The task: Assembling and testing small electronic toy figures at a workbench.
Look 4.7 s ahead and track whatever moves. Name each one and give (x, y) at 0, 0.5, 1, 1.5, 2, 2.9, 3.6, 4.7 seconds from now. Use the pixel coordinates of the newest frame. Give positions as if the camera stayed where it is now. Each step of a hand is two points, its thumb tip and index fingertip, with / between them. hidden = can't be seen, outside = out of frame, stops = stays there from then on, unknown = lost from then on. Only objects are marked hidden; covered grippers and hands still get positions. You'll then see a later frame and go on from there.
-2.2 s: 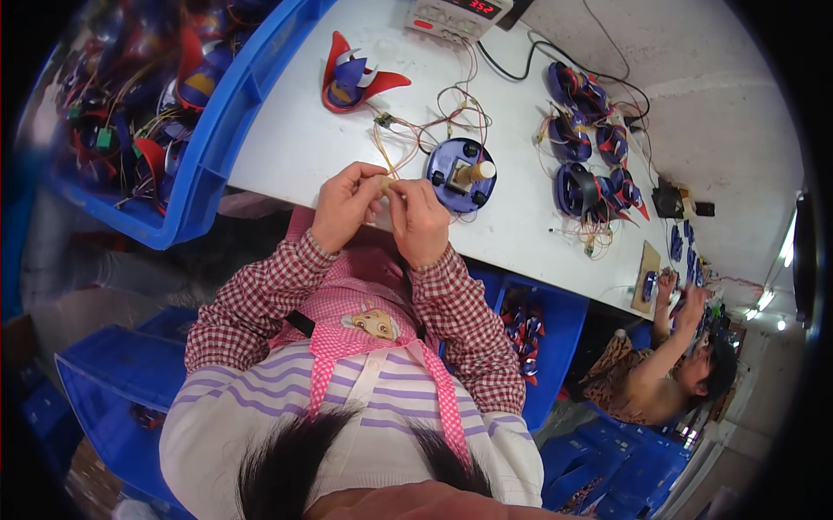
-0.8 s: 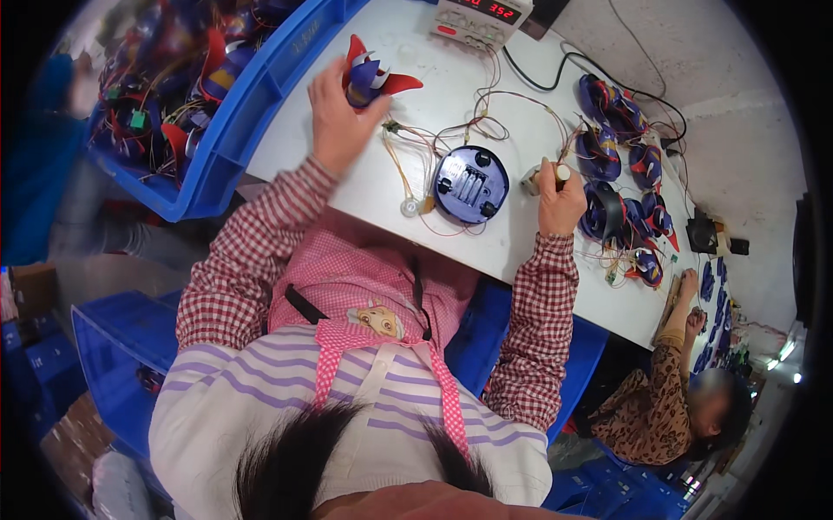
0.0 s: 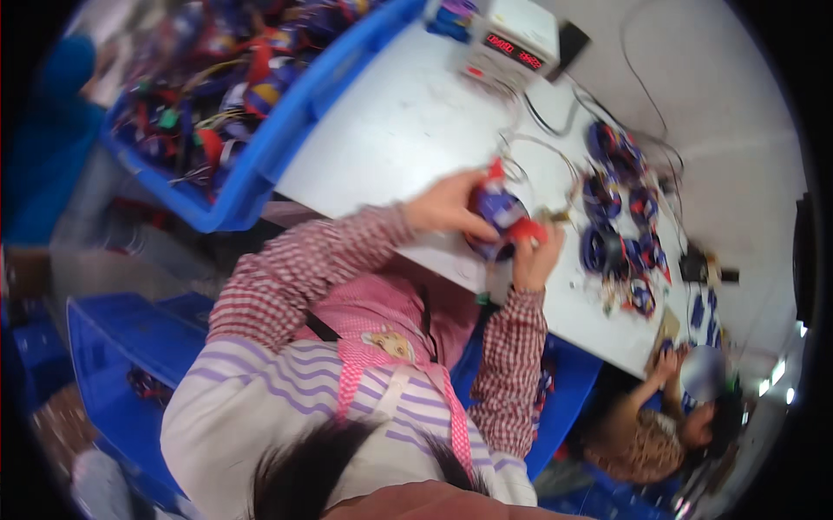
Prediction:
purple horned toy head with red collar: (498, 205) (468, 174) (199, 60) hidden hidden hidden hidden hidden
round purple toy base: (495, 240) (452, 239) hidden hidden hidden hidden hidden hidden
purple horned toy head with red collar: (647, 250) (647, 250) (647, 250) (647, 250) (625, 262) (585, 284) (381, 169) (417, 151)
round purple toy base: (599, 248) (599, 248) (599, 248) (599, 248) (599, 248) (618, 264) (484, 198) (508, 227)
small green circuit board with wires: (483, 299) (459, 322) hidden hidden hidden hidden hidden hidden
left hand: (490, 233)/(488, 189) (466, 222)/(451, 143) (183, 94)/(185, 56) (172, 99)/(168, 72) (606, 257)/(605, 212) (586, 273)/(584, 266) (359, 135)/(396, 152) (443, 144)/(439, 115)
right hand: (517, 225)/(530, 224) (509, 196)/(529, 172) (419, 197)/(427, 186) (576, 235)/(581, 229) (606, 211)/(606, 206) (640, 266)/(643, 247) (515, 206)/(513, 196) (554, 201)/(573, 197)

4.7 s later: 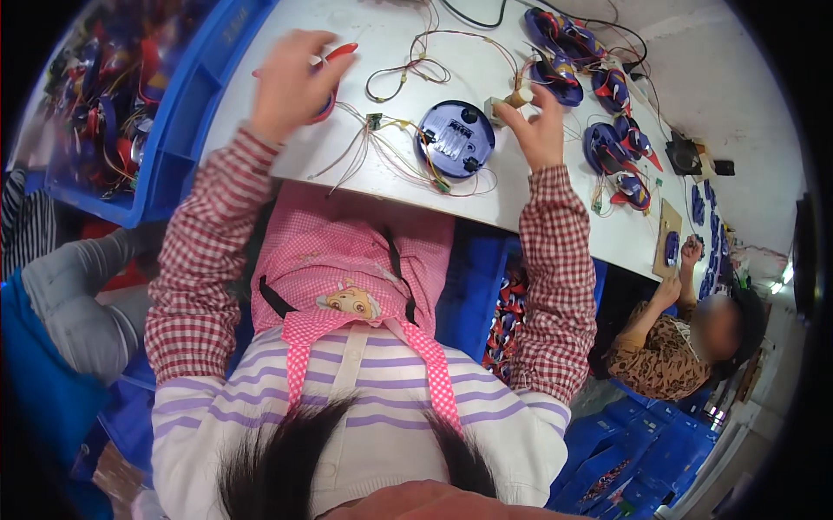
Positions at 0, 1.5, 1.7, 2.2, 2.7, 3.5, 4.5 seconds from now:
wired battery test plug with tan handle: (504, 107) (465, 138) stops
left hand: (349, 68)/(336, 40) (387, 92)/(388, 79) (311, 179)/(311, 168) (391, 240)/(398, 220) (411, 194)/(413, 196) (397, 191)/(404, 199) (398, 190)/(401, 201)
right hand: (507, 102)/(531, 95) (463, 143)/(491, 126) (450, 174)/(462, 159) (439, 201)/(446, 182) (412, 217)/(417, 192) (417, 212)/(421, 194) (367, 120)/(373, 117)

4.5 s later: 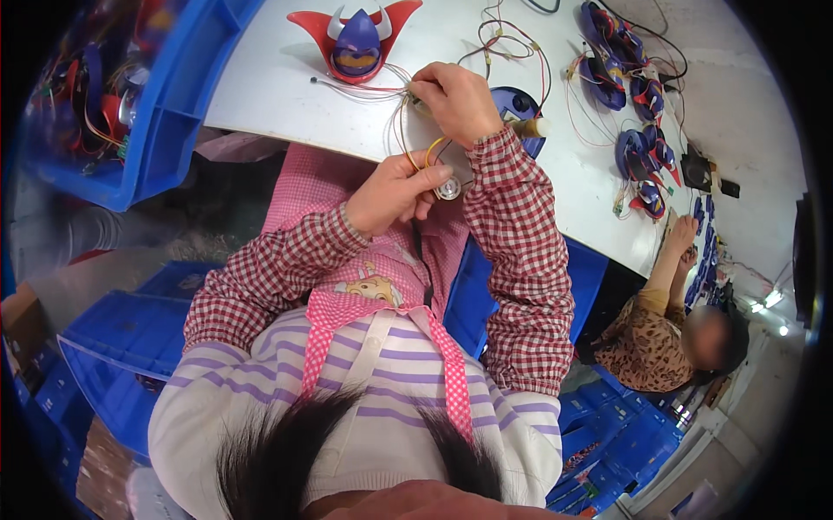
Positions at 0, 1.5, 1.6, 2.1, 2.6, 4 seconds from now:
small green circuit board with wires: (415, 95) (432, 85) (432, 85) (432, 85) (426, 94) (422, 106)
left hand: (444, 169)/(444, 180) (428, 149)/(434, 157) (430, 152)/(437, 152) (415, 176)/(429, 163) (379, 195)/(390, 188) (354, 205)/(366, 189)
right hand: (414, 86)/(418, 83) (438, 174)/(448, 157) (446, 170)/(448, 159) (463, 145)/(464, 138) (432, 91)/(436, 84) (432, 100)/(429, 102)

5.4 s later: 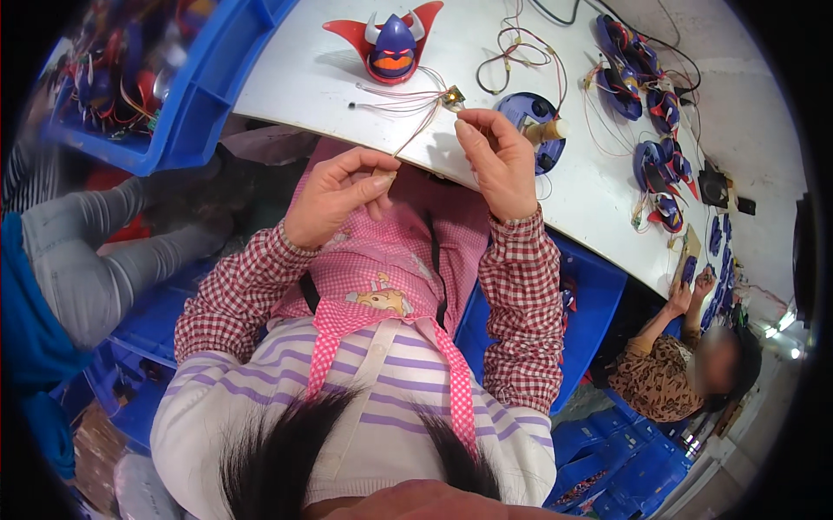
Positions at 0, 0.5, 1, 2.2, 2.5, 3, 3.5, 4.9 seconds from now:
wired battery test plug with tan handle: (543, 131) (543, 131) (543, 131) (543, 131) (543, 131) (543, 131) (544, 148) (594, 116)
purple horned toy head with red collar: (392, 47) (392, 47) (392, 47) (392, 47) (392, 47) (392, 47) (392, 47) (536, 104)
round purple toy base: (531, 131) (531, 131) (531, 131) (531, 131) (531, 131) (538, 135) (533, 128) (525, 155)
small green circuit board with wires: (452, 97) (452, 97) (452, 97) (452, 97) (452, 97) (452, 97) (452, 97) (458, 163)
left hand: (386, 178)/(398, 166) (406, 160)/(419, 151) (414, 152)/(432, 145) (417, 136)/(431, 131) (411, 115)/(425, 101) (502, 152)/(516, 82) (515, 164)/(520, 90) (531, 132)/(527, 91)
right hand: (458, 128)/(459, 115) (420, 181)/(425, 167) (430, 171)/(435, 160) (433, 153)/(437, 145) (426, 133)/(438, 113) (539, 153)/(572, 131) (543, 136)/(555, 134) (558, 128)/(565, 125)

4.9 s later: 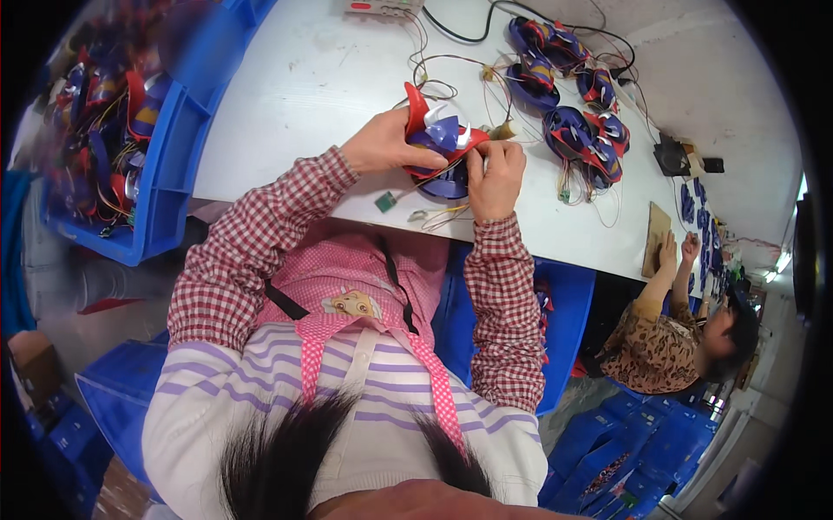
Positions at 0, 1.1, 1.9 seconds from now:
purple horned toy head with red collar: (440, 136) (96, 22) hidden
left hand: (440, 162)/(437, 121) (100, 29)/(102, 13) (452, 29)/(452, 11)
right hand: (474, 147)/(481, 143) (431, 148)/(439, 133) (576, 103)/(572, 103)

